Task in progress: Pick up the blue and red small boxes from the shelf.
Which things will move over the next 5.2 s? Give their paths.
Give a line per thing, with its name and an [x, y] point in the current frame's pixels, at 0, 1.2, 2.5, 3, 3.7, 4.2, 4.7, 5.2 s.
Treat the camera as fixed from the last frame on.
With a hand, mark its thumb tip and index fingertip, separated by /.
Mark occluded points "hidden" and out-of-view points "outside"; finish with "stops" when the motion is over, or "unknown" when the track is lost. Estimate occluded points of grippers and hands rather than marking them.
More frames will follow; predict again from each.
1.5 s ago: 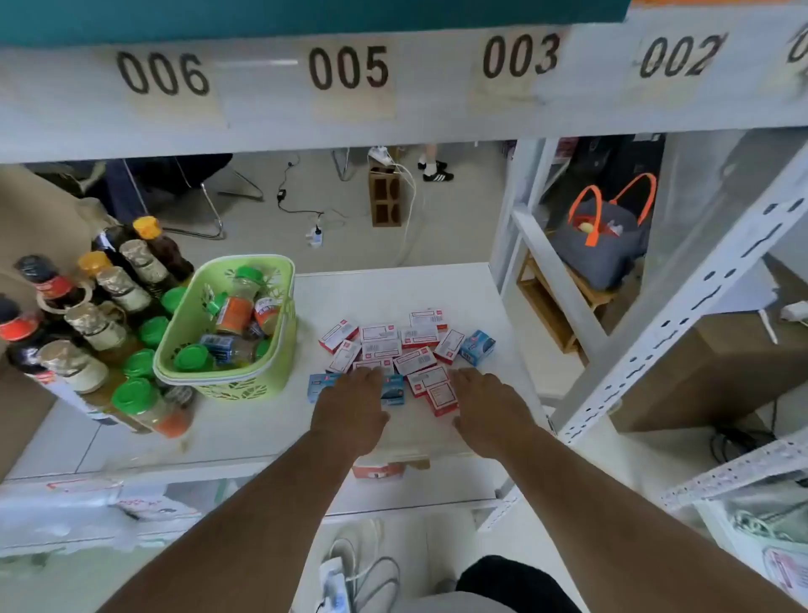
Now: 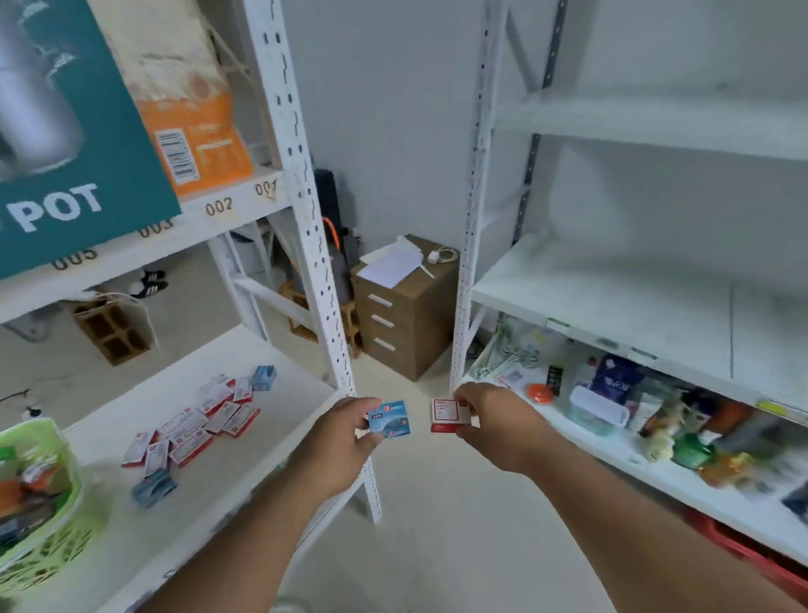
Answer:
small blue box: [389, 418] [785, 120] [802, 91] [802, 94] stops
small red and white box: [448, 415] outside outside outside stops
left hand: [377, 429]/[379, 397] [770, 124]/[786, 102] [795, 90]/[801, 81] [796, 91]/[802, 82] [798, 92]/[801, 84] [803, 86]/[803, 61] [780, 84]/[778, 58] [731, 128]/[706, 96]
right hand: [459, 425]/[455, 407] outside outside outside outside outside [797, 83]/outside [749, 113]/[737, 82]

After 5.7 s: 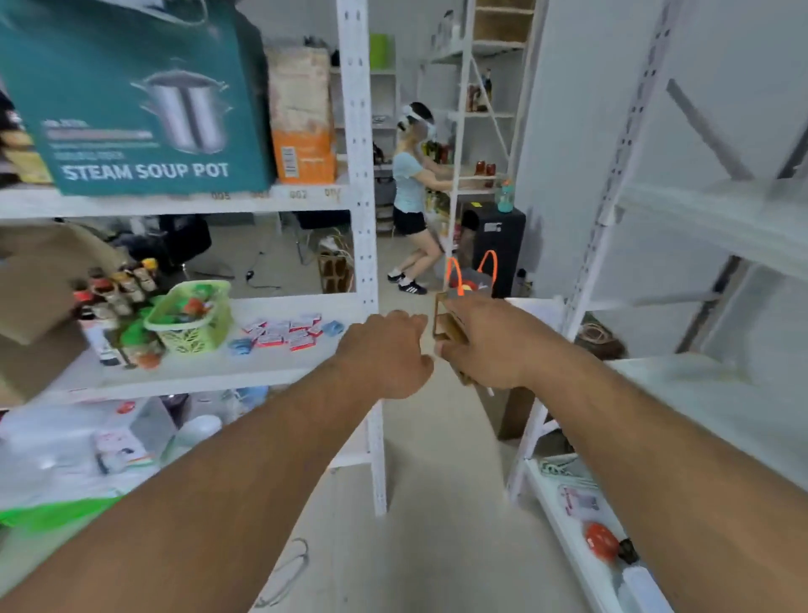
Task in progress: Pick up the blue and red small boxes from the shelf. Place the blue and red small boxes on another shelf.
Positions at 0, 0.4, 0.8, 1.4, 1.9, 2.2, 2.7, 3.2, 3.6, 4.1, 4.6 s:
small blue box: [241, 345] [241, 345] [241, 345] [241, 345] [241, 345] [241, 345] [241, 345] [243, 344] [248, 325] [296, 336] [453, 403]
small blue box: [333, 329] [333, 329] [333, 329] [333, 329] [333, 329] [333, 329] [333, 329] [325, 333] [303, 326] [332, 347] [496, 447]
left hand: [433, 351]/[426, 314] [211, 434]/[219, 405] [192, 413]/[189, 388] [223, 368]/[217, 348] [221, 354]/[218, 339] [229, 349]/[226, 333] [235, 353]/[235, 331] [238, 347]/[239, 340] [243, 326]/[248, 316] [286, 337]/[301, 322] [437, 402]/[460, 387]
right hand: [436, 344]/[456, 331] [240, 418]/[264, 387] [238, 403]/[256, 383] [281, 353]/[295, 334] [291, 345]/[302, 332] [305, 340]/[313, 328] [333, 332]/[330, 314] [335, 333]/[332, 327] [306, 326]/[310, 322] [331, 351]/[340, 345] [491, 455]/[503, 455]

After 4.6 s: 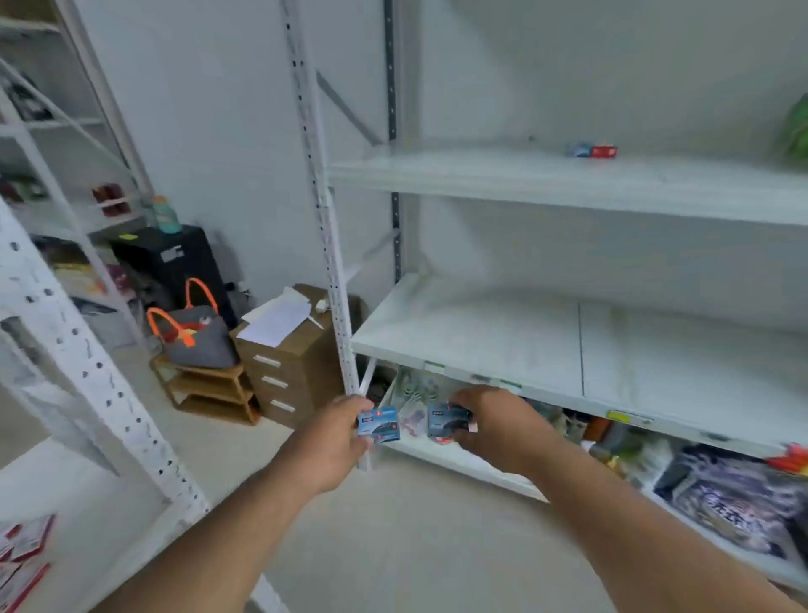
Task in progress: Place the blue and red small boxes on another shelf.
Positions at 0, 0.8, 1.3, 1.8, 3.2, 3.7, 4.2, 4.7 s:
small blue box: [379, 425] [631, 220] [590, 142] [583, 148] stops
small blue box: [448, 421] [711, 224] [645, 139] [626, 144] [607, 155] stops
left hand: [372, 437]/[376, 406] [623, 226]/[635, 205] [583, 144]/[588, 130] [578, 147]/[581, 136] [580, 150]/[581, 145] [578, 150]/[578, 145] [579, 149]/[576, 142] [580, 135]/[574, 117]
right hand: [454, 429]/[455, 422] [721, 235]/[723, 217] [653, 144]/[654, 133] [633, 145]/[632, 135] [614, 149]/[617, 146] [611, 150]/[616, 146] [611, 151]/[616, 144] [601, 134]/[607, 133]

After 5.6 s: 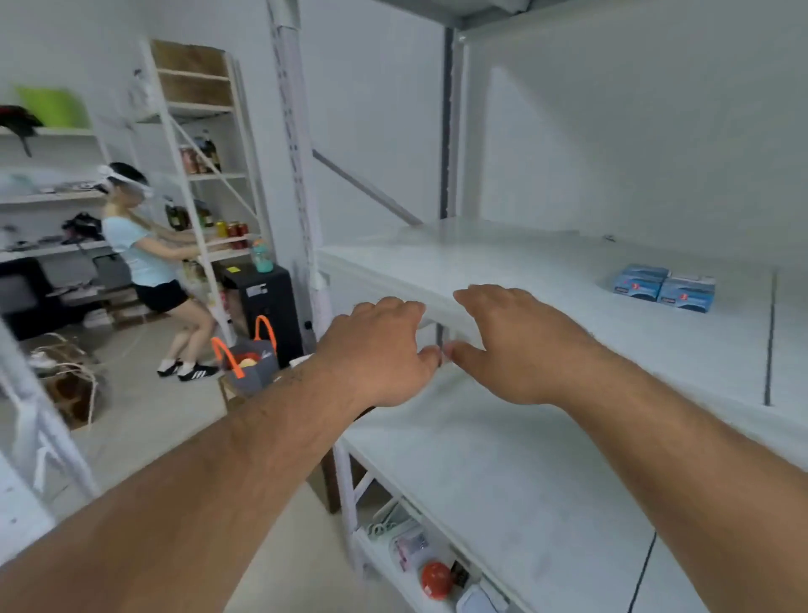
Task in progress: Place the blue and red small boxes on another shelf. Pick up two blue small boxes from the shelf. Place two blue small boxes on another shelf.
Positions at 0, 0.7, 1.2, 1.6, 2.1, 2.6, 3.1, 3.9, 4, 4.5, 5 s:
left hand: [443, 340]/[425, 296] outside outside outside outside outside outside outside outside outside outside
right hand: [445, 335]/[454, 290] outside outside outside outside outside outside outside outside outside outside

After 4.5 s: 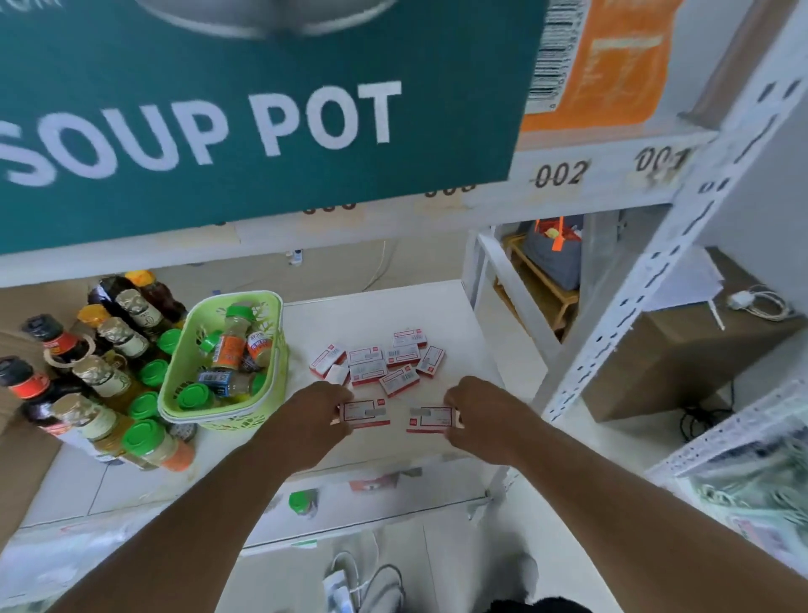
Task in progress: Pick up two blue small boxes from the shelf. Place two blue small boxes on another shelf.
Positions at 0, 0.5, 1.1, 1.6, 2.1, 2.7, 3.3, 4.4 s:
flat red and white box: [364, 412] [552, 493] outside hidden hidden outside outside outside
flat red and white box: [431, 418] [691, 544] hidden hidden hidden hidden hidden outside
left hand: [352, 422]/[355, 395] [536, 531]/[556, 481] unknown
right hand: [444, 423]/[446, 407] [726, 580]/[731, 560] unknown

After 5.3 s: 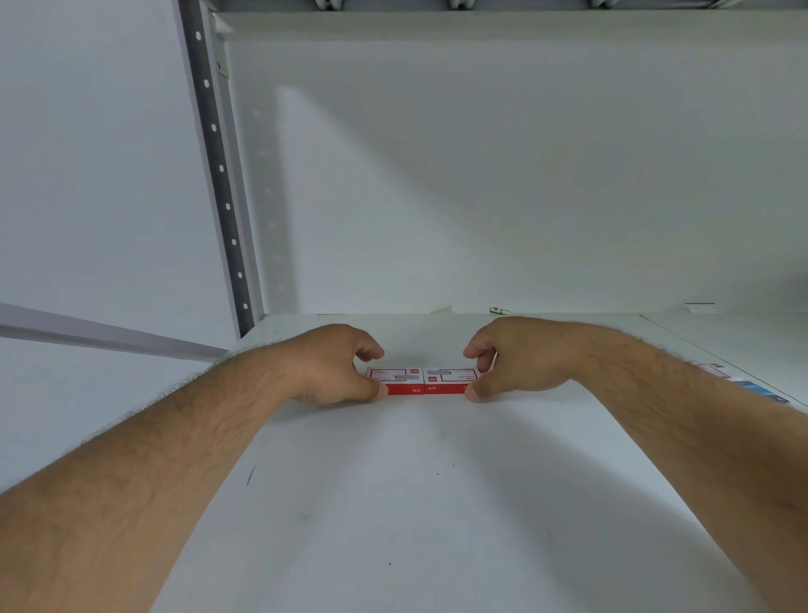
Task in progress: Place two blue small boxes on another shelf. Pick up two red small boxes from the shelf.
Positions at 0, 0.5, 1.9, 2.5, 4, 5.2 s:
flat red and white box: [449, 380] [416, 391] hidden hidden hidden hidden
left hand: [387, 386]/[383, 349] [394, 382]/[377, 329] unknown
right hand: [464, 390]/[467, 351] [414, 376]/[419, 320] unknown

